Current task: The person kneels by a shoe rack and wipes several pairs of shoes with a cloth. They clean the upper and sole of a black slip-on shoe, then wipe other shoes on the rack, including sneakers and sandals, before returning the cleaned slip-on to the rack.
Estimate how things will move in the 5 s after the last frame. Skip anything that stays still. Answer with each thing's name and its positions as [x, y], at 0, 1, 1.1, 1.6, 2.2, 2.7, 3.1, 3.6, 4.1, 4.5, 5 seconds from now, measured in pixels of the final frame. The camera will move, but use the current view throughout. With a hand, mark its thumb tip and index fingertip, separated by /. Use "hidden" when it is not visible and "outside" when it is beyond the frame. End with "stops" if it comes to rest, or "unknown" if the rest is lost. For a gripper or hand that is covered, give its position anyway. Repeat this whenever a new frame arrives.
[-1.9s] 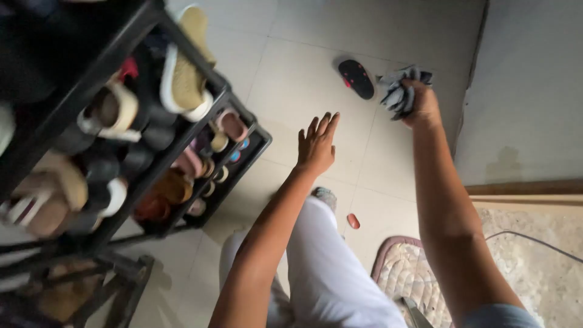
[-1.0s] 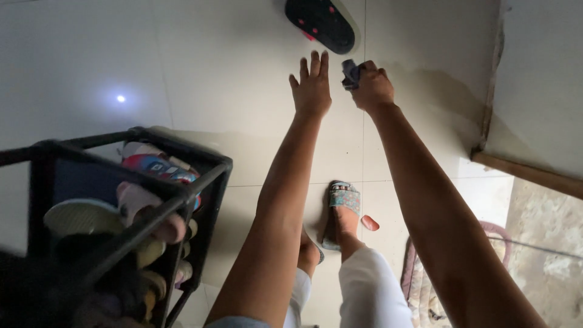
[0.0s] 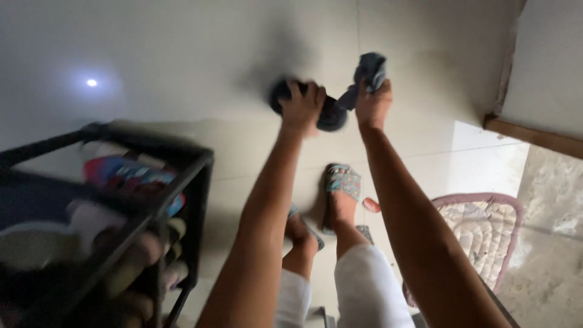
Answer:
black slide sandal with red strap: [308, 104] outside outside outside outside outside outside outside outside outside outside
grey cloth: [366, 77] [187, 281] outside outside outside outside outside outside outside outside outside
left hand: [318, 116]/[321, 88] outside outside outside outside outside outside outside outside outside outside
right hand: [365, 79]/[370, 79] [152, 298]/[174, 267] outside outside outside outside outside outside outside outside outside

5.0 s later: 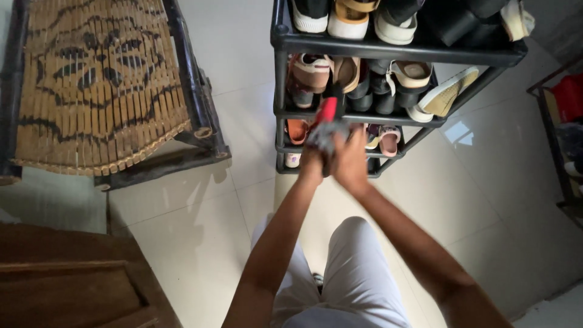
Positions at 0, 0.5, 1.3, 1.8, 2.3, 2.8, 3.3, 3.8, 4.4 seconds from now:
black slide sandal with red strap: [329, 123] [344, 131] [339, 129] [340, 126] [351, 140] [325, 136] [321, 148] [321, 136] [325, 124]
grey cloth: [327, 138] [385, 110] [323, 144] [355, 89] [386, 110] [364, 127] [354, 131] [322, 139] [324, 141]
left hand: [327, 125]/[326, 126] [339, 132]/[325, 115] [313, 122]/[344, 125] [348, 146]/[346, 134] [348, 185]/[340, 146] [325, 132]/[326, 138] [324, 140]/[314, 133] [300, 126]/[328, 125] [317, 100]/[330, 115]
right hand: [336, 137]/[345, 125] [371, 84]/[383, 77] [322, 158]/[326, 141] [354, 93]/[357, 86] [356, 106]/[368, 96] [355, 133]/[364, 132] [370, 101]/[382, 121] [325, 155]/[330, 132] [333, 139]/[326, 127]

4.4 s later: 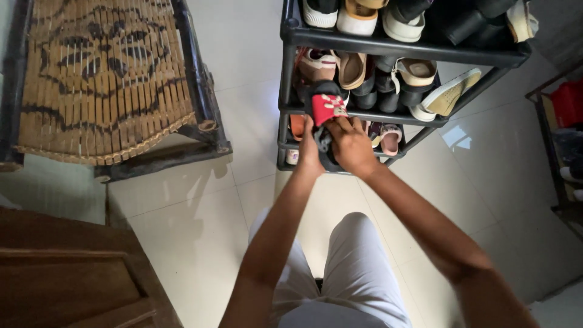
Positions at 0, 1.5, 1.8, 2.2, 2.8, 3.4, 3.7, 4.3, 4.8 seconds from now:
black slide sandal with red strap: [327, 124] [336, 130] [320, 134] [322, 122] [327, 116] [315, 109] [341, 103] [327, 133] [337, 130]
grey cloth: [325, 141] [363, 101] [336, 148] [339, 139] [352, 147] [350, 137] [342, 131] [339, 134] [349, 143]
left hand: [320, 99]/[332, 115] [347, 130]/[333, 125] [313, 121]/[308, 129] [315, 106]/[308, 112] [330, 117]/[313, 113] [317, 103]/[305, 101] [320, 93]/[346, 97] [322, 110]/[339, 115] [339, 121]/[341, 130]
right hand: [334, 139]/[328, 127] [364, 100]/[353, 112] [335, 135]/[343, 145] [331, 127]/[335, 125] [361, 122]/[348, 128] [349, 131]/[355, 129] [345, 133]/[346, 119] [339, 146]/[337, 125] [356, 120]/[360, 114]

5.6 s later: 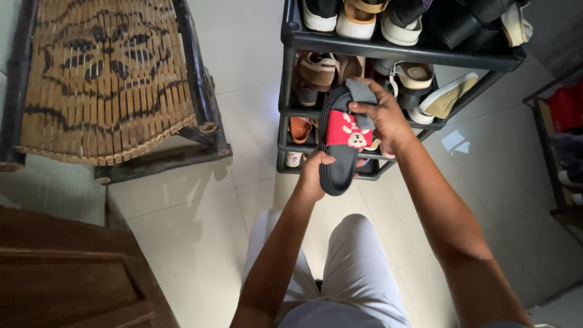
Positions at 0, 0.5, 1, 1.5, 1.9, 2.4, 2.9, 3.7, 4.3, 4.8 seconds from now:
black slide sandal with red strap: [344, 139] [344, 139] [316, 116] [306, 105] [315, 94] [332, 128] [328, 140] [314, 124] [318, 116] [315, 106]
grey cloth: [363, 98] [360, 99] [341, 121] [327, 128] [332, 107] [334, 84] [324, 86] [316, 103] [344, 104] [334, 94]
left hand: [344, 156]/[349, 139] [345, 148]/[334, 139] [320, 125]/[303, 118] [315, 99]/[314, 105] [312, 89]/[344, 104] [332, 120]/[342, 125] [346, 157]/[341, 151] [328, 149]/[322, 137] [325, 124]/[316, 118] [333, 124]/[301, 115]
right hand: [343, 111]/[350, 83] [372, 82]/[366, 97] [346, 117]/[341, 125] [321, 133]/[325, 120] [336, 91]/[335, 89] [330, 99]/[331, 76] [316, 106]/[318, 84] [311, 122]/[312, 111] [339, 82]/[328, 88] [334, 81]/[328, 92]

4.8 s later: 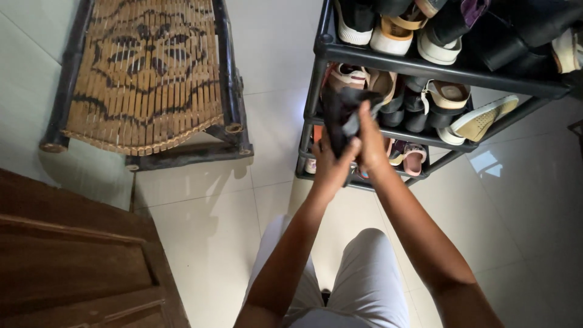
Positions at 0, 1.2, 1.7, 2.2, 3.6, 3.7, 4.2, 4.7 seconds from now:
black slide sandal with red strap: [341, 120] [317, 124] [309, 123] [257, 132] [294, 102] [298, 96] [331, 97] [318, 102]
grey cloth: [361, 110] [355, 93] [298, 93] [250, 103] [303, 38] [324, 45] [351, 92] [343, 122]
left hand: [357, 140]/[325, 127] [301, 121]/[326, 128] [323, 132]/[314, 113] [256, 141]/[259, 137] [281, 108]/[293, 107] [287, 103]/[295, 103] [329, 105]/[327, 101] [313, 111]/[310, 109]
right hand: [362, 97]/[355, 107] [343, 98]/[359, 77] [299, 114]/[300, 102] [274, 124]/[243, 99] [310, 53]/[310, 26] [322, 56]/[318, 48] [354, 93]/[360, 64] [333, 122]/[337, 109]

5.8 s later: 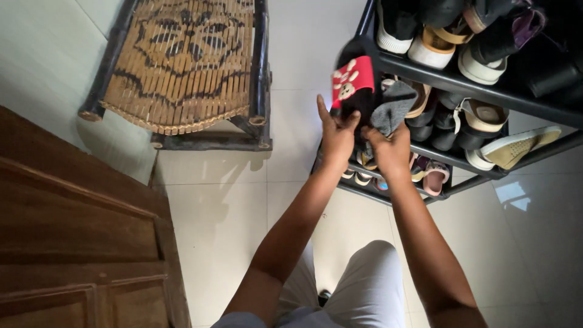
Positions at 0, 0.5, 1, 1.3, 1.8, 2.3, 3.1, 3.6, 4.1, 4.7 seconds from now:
black slide sandal with red strap: [355, 88] [348, 89] [350, 87] [367, 116] [385, 118] [391, 130] [396, 110] [374, 107] [362, 127] [388, 111]
grey cloth: [392, 108] [355, 123] [347, 115] [425, 63] [418, 60] [421, 72] [449, 81] [369, 142] [378, 171] [394, 150]
left hand: [362, 111]/[321, 97] [343, 90]/[351, 97] [342, 100]/[353, 103] [344, 119]/[380, 139] [377, 118]/[388, 137] [380, 131]/[392, 148] [400, 119]/[392, 117] [361, 129]/[370, 128] [368, 144]/[324, 126] [384, 134]/[363, 106]
right hand: [362, 127]/[372, 112] [352, 123]/[360, 107] [348, 125]/[355, 102] [429, 68]/[459, 48] [419, 82]/[427, 58] [421, 96]/[418, 65] [435, 94]/[427, 95] [364, 155]/[378, 128] [377, 157]/[369, 159] [382, 143]/[383, 148]

